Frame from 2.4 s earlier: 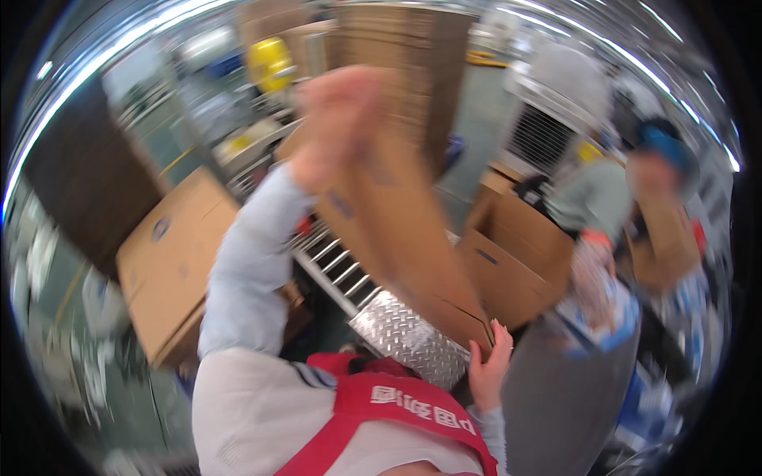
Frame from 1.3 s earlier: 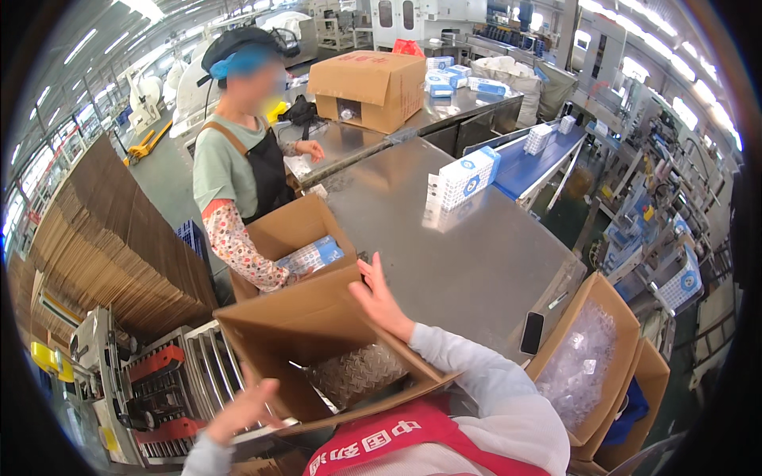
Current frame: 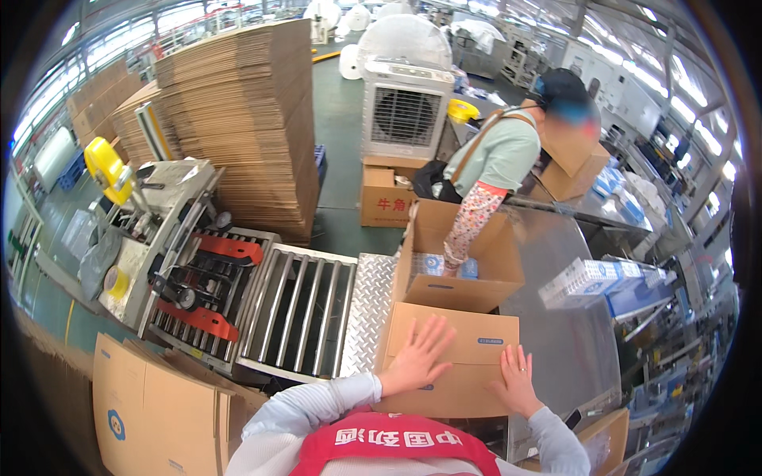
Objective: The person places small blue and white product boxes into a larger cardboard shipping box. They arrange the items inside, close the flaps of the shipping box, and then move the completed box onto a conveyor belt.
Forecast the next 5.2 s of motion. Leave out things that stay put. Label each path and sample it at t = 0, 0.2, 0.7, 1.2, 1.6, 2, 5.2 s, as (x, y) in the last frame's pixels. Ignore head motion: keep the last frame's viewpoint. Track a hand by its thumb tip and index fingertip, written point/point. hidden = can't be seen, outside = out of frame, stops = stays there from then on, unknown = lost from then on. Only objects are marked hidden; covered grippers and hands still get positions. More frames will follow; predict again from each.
brown cardboard shipping box: (452, 359) (394, 348) (400, 342) (434, 359) (423, 348) (429, 354) (426, 342)
left hand: (449, 361)/(452, 329) (370, 341)/(369, 309) (316, 347)/(320, 343) (369, 337)/(345, 315) (351, 342)/(353, 341) (376, 348)/(372, 346) (384, 348)/(372, 344)
right hand: (491, 384)/(505, 355) (492, 359)/(500, 342) (405, 368)/(394, 362) (478, 379)/(493, 351) (475, 368)/(478, 366) (491, 358)/(501, 365) (484, 360)/(489, 360)

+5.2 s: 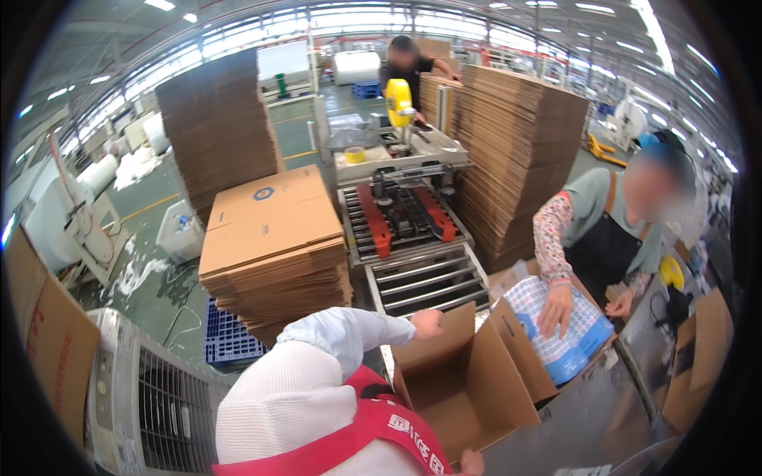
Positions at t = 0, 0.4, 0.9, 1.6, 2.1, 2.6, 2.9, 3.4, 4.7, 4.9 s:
brown cardboard shipping box: (462, 387) (445, 384) (430, 372) (442, 365) (427, 373) stops
blue and white product box: hidden outside outside outside outside (530, 453) (455, 389) (406, 405) (404, 391) (404, 391)
blue and white product box: hidden hidden hidden hidden outside (575, 471) (576, 448) (436, 386) (429, 388) (429, 388)
left hand: (437, 330)/(435, 323) (437, 330)/(432, 321) (435, 323)/(423, 294) (490, 429)/(516, 422) (538, 475)/(569, 451) (484, 420)/(528, 396) (422, 371)/(459, 369) (382, 385)/(405, 385) (505, 474)/(548, 470) outside
right hand: (466, 444)/(467, 454) (463, 451)/(465, 457) (520, 458)/(547, 449) (573, 473)/(590, 460) outside outside/(599, 456) (582, 459)/(579, 453) (418, 403)/(442, 375) outside outside

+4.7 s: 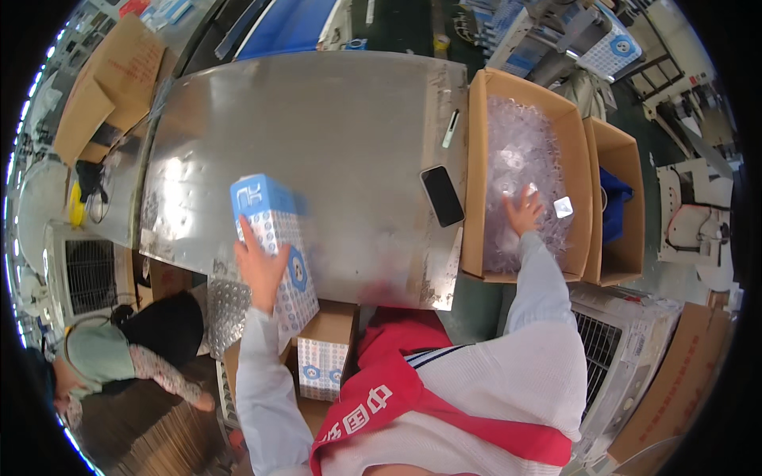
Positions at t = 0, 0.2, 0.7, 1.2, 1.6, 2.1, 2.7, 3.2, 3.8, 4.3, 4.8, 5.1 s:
blue and white product box: (276, 256) (270, 270) (255, 430) (271, 375) (276, 370) stops
blue and white product box: hidden hidden (251, 19) (251, 19) (251, 19) (251, 19) (251, 19) (220, 94) (223, 182) (240, 238) (220, 244) (225, 237)
blue and white product box: hidden hidden hidden hidden hidden (251, 8) (251, 8) (251, 8) (251, 8) (251, 8) (220, 62) (217, 81)
small clear plastic packet: hidden hidden hidden (567, 194) (418, 224) (290, 364) hidden hidden hidden hidden hidden hidden
left hand: (282, 246)/(241, 215) (285, 271)/(235, 234) (299, 408)/(275, 397) (320, 368)/(282, 346) (330, 374)/(292, 356) (335, 381)/(304, 361) (342, 376)/(307, 356) (331, 355)/(308, 344) (272, 297)/(249, 286) (274, 242)/(243, 218) (267, 246)/(238, 225) (266, 236)/(237, 215)
right hand: (511, 196)/(529, 189) (489, 229)/(502, 202) (522, 222)/(519, 197) (568, 178)/(569, 170) (424, 233)/(413, 220) (276, 350)/(274, 334) (507, 167)/(527, 148) (249, 156)/(223, 139) (275, 240)/(254, 228) (210, 177)/(225, 175) (244, 105)/(228, 101) (249, 111)/(247, 105)

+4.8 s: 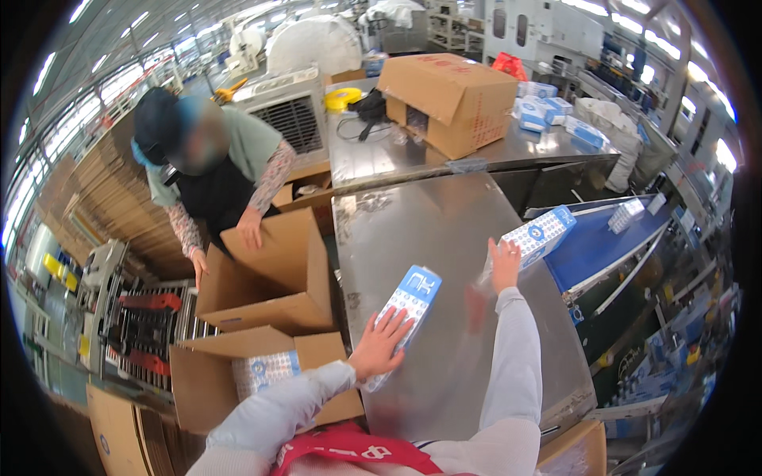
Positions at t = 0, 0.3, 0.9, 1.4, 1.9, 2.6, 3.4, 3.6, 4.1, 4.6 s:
blue and white product box: (400, 324) (398, 322) (380, 330) (364, 333) (372, 329) (378, 336) (378, 332) (376, 329) (402, 368) (364, 332)
blue and white product box: (533, 240) (522, 250) (414, 351) (416, 342) (423, 338) (416, 342) (418, 342) (410, 338) (431, 392) (426, 358)
blue and white product box: (626, 215) (626, 215) (626, 215) (626, 215) (626, 215) (493, 265) (455, 301) (443, 318) (464, 409) (479, 381)
left hand: (400, 351)/(410, 321) (408, 347)/(418, 316) (412, 349)/(409, 318) (414, 351)/(418, 323) (415, 348)/(417, 321) (413, 346)/(415, 320) (417, 348)/(393, 305) (407, 349)/(380, 305) (401, 378)/(401, 358) (337, 385)/(352, 360)
right hand: (496, 262)/(494, 244) (495, 272)/(499, 266) (431, 343)/(438, 324) (437, 331)/(443, 312) (438, 299)/(446, 279) (493, 257)/(502, 245) (463, 299)/(498, 276) (449, 339)/(490, 315) (463, 415)/(456, 416) (435, 429)/(443, 410)

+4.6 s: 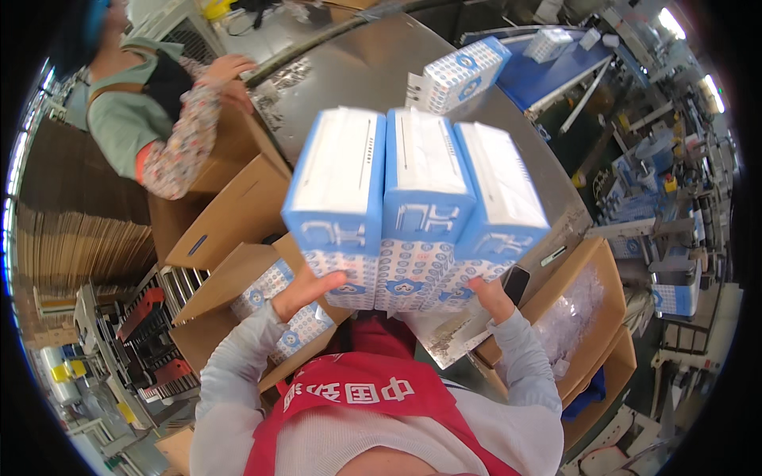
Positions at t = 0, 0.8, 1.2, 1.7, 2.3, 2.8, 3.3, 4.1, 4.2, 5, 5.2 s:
brown cardboard shipping box: (262, 312) (262, 312) (262, 312) (262, 312) (262, 312) (248, 334) (251, 324) (239, 322) (220, 329) (138, 340) (137, 348)
blue and white product box: (342, 202) (229, 312) (232, 304) (230, 304) (233, 302) (224, 314) (224, 314) hidden hidden hidden hidden
blue and white product box: (419, 205) (251, 341) (257, 340) (250, 338) (253, 327) (244, 338) (244, 338) hidden hidden hidden hidden
blue and white product box: (488, 212) (271, 367) (277, 367) (264, 365) (272, 352) (264, 362) (264, 362) hidden hidden hidden hidden
left hand: (340, 277)/(341, 242) (254, 355)/(226, 323) (246, 357)/(217, 333) (243, 356)/(217, 335) (255, 342)/(232, 320) (208, 369)/(177, 362) (268, 380)/(251, 339) (215, 322)/(198, 319) (193, 314)/(171, 308) (148, 333)/(135, 334) (184, 369)/(163, 354)
right hand: (459, 281)/(455, 257) (309, 334)/(315, 316) (263, 389)/(273, 351) (276, 350)/(288, 315) (270, 316)/(264, 285) (305, 300)/(301, 275) (266, 327)/(262, 294) (287, 277)/(291, 265) (266, 293)/(266, 286) (157, 312)/(166, 309) (243, 329)/(251, 327)

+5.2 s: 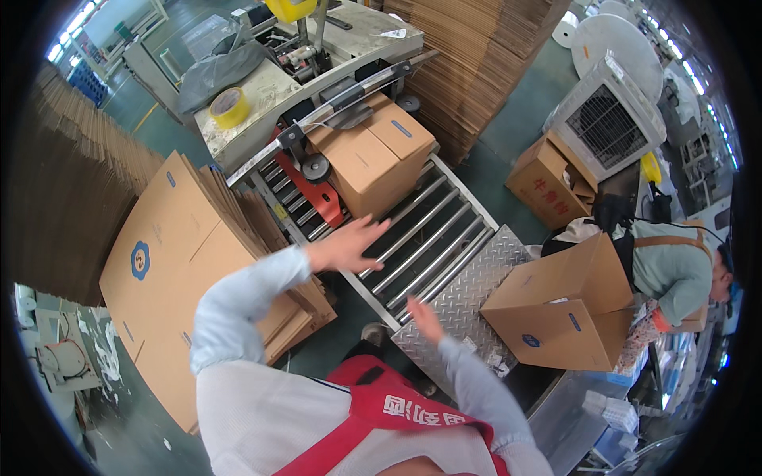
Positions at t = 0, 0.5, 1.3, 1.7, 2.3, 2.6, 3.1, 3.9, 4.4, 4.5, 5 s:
brown cardboard shipping box: (167, 286) (182, 306) (529, 391) (524, 397) (555, 420) (526, 417) (488, 364) (488, 374) (478, 360) (493, 366) (487, 362)
left hand: (376, 265)/(381, 218) (296, 338)/(280, 303) unknown
right hand: (420, 309)/(416, 310) (462, 389)/(457, 388) (496, 415)/(523, 396) (555, 450)/(562, 449) (581, 435)/(593, 413) (556, 408)/(582, 402) (547, 409)/(550, 401) (473, 402)/(499, 375) (496, 395)/(496, 398) (507, 399)/(507, 402) (519, 397)/(515, 393)

